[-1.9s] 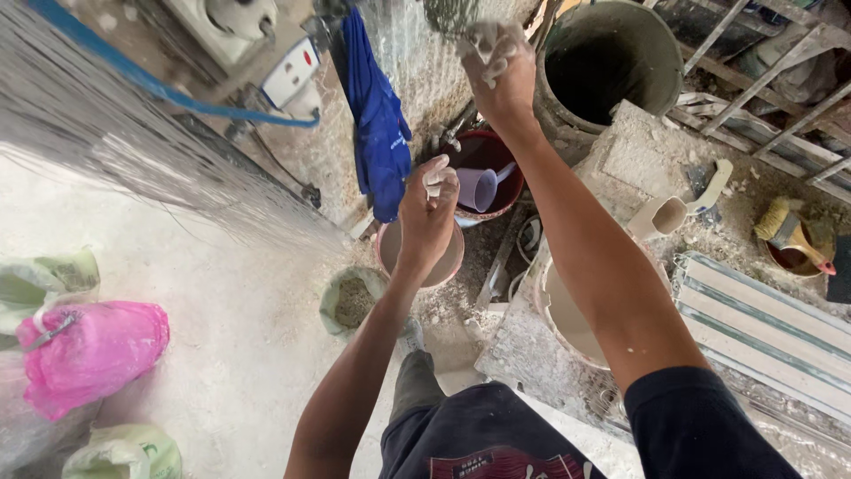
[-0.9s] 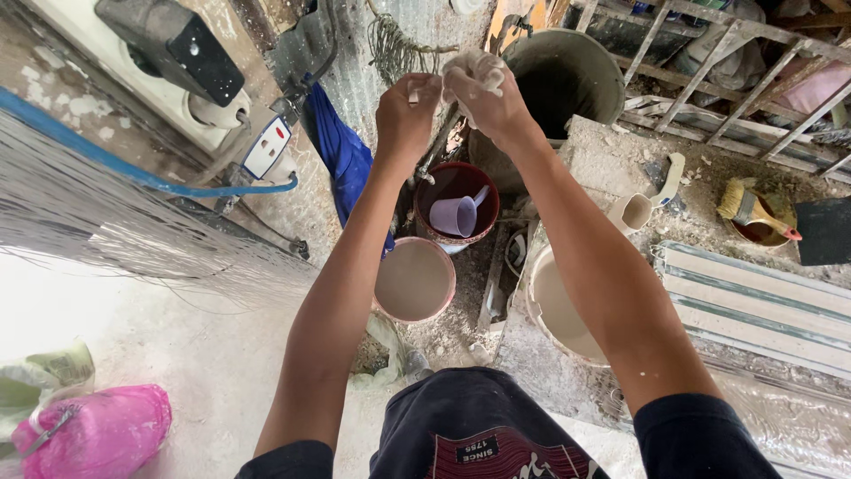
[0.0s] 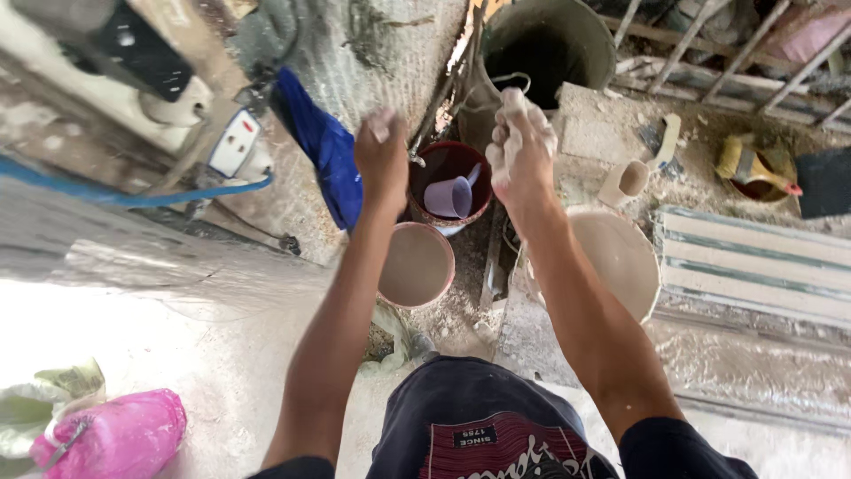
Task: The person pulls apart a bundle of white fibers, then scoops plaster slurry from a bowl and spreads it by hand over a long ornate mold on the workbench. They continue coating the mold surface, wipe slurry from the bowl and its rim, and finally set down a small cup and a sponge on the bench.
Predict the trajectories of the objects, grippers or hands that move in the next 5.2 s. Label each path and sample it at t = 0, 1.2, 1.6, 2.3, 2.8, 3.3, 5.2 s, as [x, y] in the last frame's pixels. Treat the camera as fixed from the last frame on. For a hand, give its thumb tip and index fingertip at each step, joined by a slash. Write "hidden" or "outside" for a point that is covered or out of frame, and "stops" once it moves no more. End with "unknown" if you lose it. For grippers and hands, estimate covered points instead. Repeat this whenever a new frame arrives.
short piece of twine: [509, 84] hidden [580, 378] [571, 344] [593, 344] [601, 344] hidden
left hand: [406, 110]/[400, 104] [599, 345]/[590, 345] [595, 365]/[585, 366] [578, 338]/[570, 334] [584, 337]/[582, 327] [606, 342]/[580, 337] [637, 372]/[604, 335]
right hand: [513, 100]/[510, 107] [583, 361]/[587, 319] [576, 380]/[567, 345] [569, 355]/[565, 326] [623, 347]/[635, 328] [622, 363]/[620, 349] [672, 323]/[672, 322]

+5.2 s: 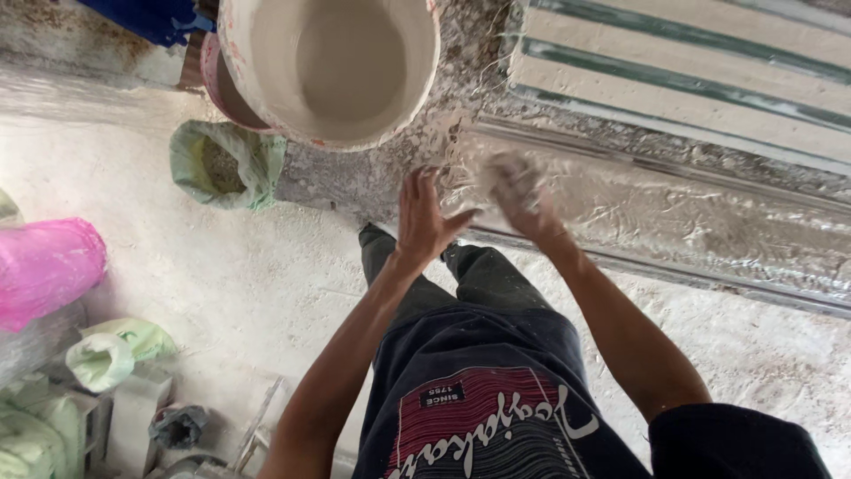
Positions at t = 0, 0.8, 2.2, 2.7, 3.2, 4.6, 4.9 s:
plaster-coated orange bucket: [332, 56] [332, 56] [326, 24] [326, 24] [318, 26] stops
left hand: [478, 207]/[436, 159] [438, 190]/[425, 179] [304, 60]/[295, 41] [307, 63]/[292, 40] [299, 54]/[293, 39] [303, 57]/[281, 36] [297, 53]/[288, 37]
right hand: [537, 145]/[533, 143] [525, 153]/[526, 145] [393, 76]/[403, 68] [416, 72]/[423, 68] [426, 77]/[430, 77] [418, 125]/[422, 124] [414, 75]/[420, 71]

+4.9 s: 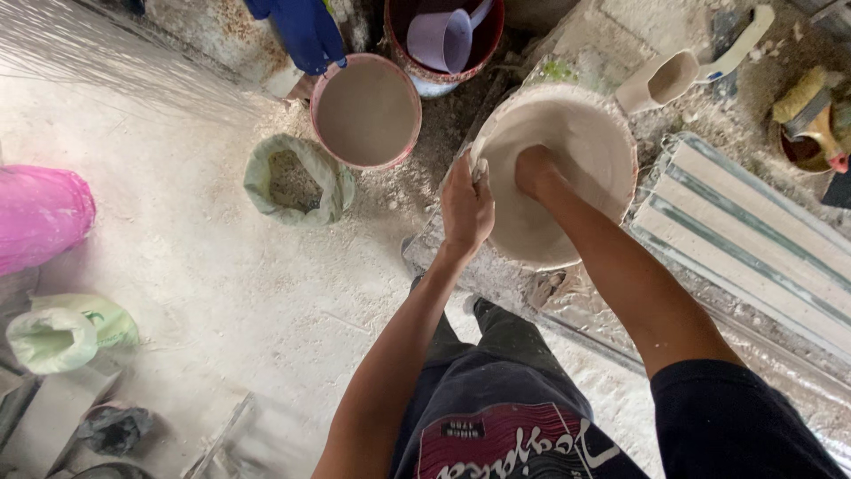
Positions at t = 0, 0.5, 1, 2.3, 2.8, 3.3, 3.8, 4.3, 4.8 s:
plaster-coated orange bucket: [553, 177] [553, 175] [552, 177] [532, 209] [518, 212] [524, 216] [537, 221] [530, 223] [525, 216]
left hand: [485, 161]/[477, 142] [483, 163]/[476, 141] [486, 161]/[476, 143] [484, 224]/[482, 220] [485, 243]/[485, 242] [482, 240]/[481, 232] [479, 218]/[476, 217] [470, 222]/[465, 220] [459, 226]/[457, 224]
right hand: [521, 175]/[524, 172] [533, 186]/[538, 182] [524, 219]/[531, 218] [560, 214]/[567, 222] [547, 213]/[552, 218] [552, 212]/[560, 208] [505, 198]/[496, 197] [564, 183]/[566, 180] [601, 160]/[607, 156]

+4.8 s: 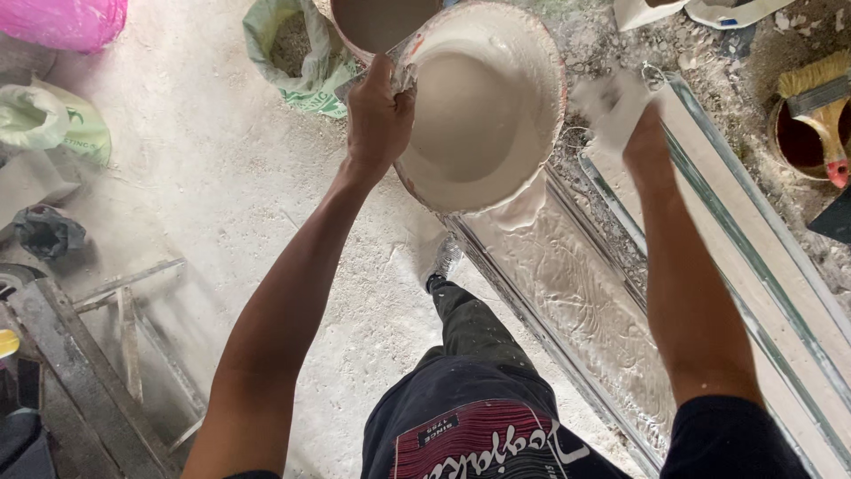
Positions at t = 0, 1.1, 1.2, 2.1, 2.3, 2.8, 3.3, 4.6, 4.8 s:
plaster-coated orange bucket: [476, 106] [481, 116] [482, 118] [585, 237] [620, 278] [712, 391] outside outside outside
left hand: [404, 89]/[399, 77] [414, 104]/[414, 95] [419, 109]/[418, 100] [537, 238]/[539, 236] [578, 288]/[583, 288] [680, 412]/[690, 416] outside outside outside
right hand: [583, 93]/[595, 102] [519, 142]/[527, 151] [522, 143]/[530, 154] [616, 246]/[622, 251] [646, 286]/[651, 293] [726, 389]/[729, 391] outside outside outside

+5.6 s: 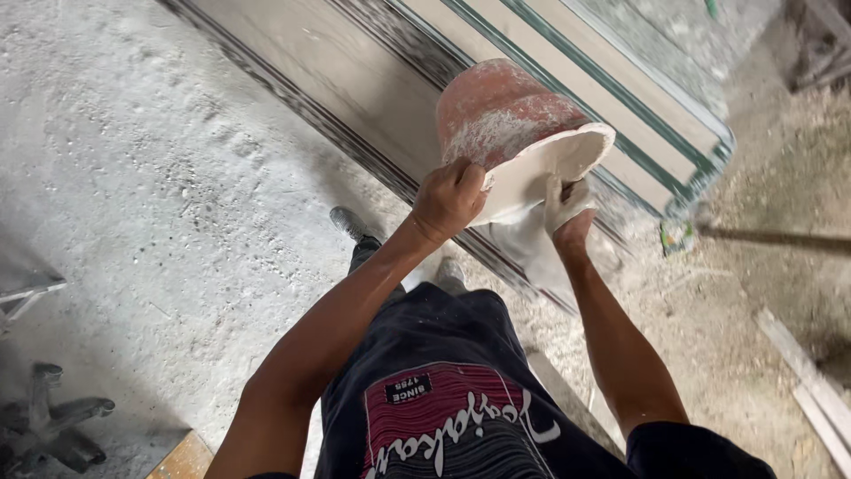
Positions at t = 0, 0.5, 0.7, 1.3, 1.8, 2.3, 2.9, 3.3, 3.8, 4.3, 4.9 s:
plaster-coated orange bucket: [521, 141] outside outside outside outside outside outside outside outside outside outside
left hand: [481, 187]/[474, 182] outside outside outside outside outside outside outside outside outside outside
right hand: [546, 175]/[551, 189] [348, 4]/[362, 19] outside outside outside outside outside outside outside outside outside

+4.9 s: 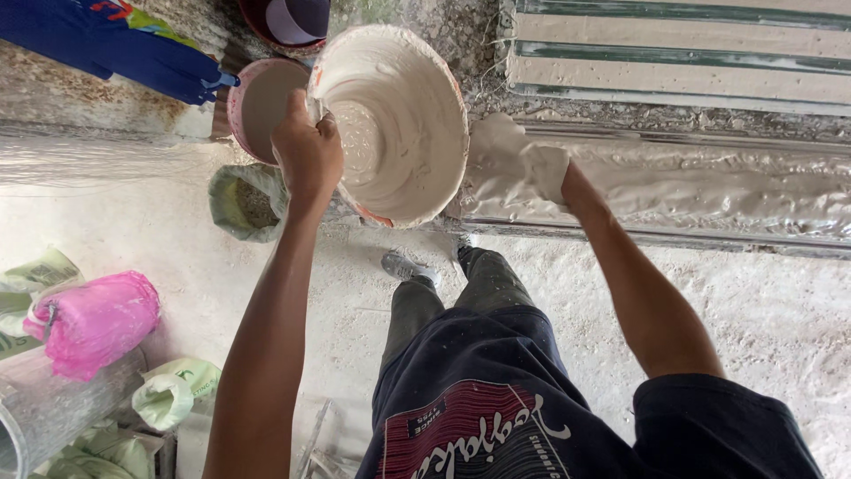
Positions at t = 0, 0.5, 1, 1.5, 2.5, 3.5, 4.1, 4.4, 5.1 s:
plaster-coated orange bucket: [387, 126] [383, 133] [388, 142] [400, 134] [347, 132] [365, 134] [394, 130] [396, 134] [414, 132]
left hand: [326, 117]/[311, 96] [318, 132]/[306, 110] [322, 153]/[309, 128] [354, 142]/[335, 117] [288, 164]/[274, 150] [304, 156]/[279, 125] [340, 135]/[325, 112] [349, 125]/[331, 107] [377, 108]/[366, 89]
right hand: [530, 171]/[521, 166] [601, 175]/[609, 176] [549, 156]/[540, 154] [425, 163]/[428, 163] [422, 144]/[422, 143] [399, 53]/[403, 51] [360, 201]/[338, 180] [409, 165]/[393, 154] [413, 164]/[413, 163]

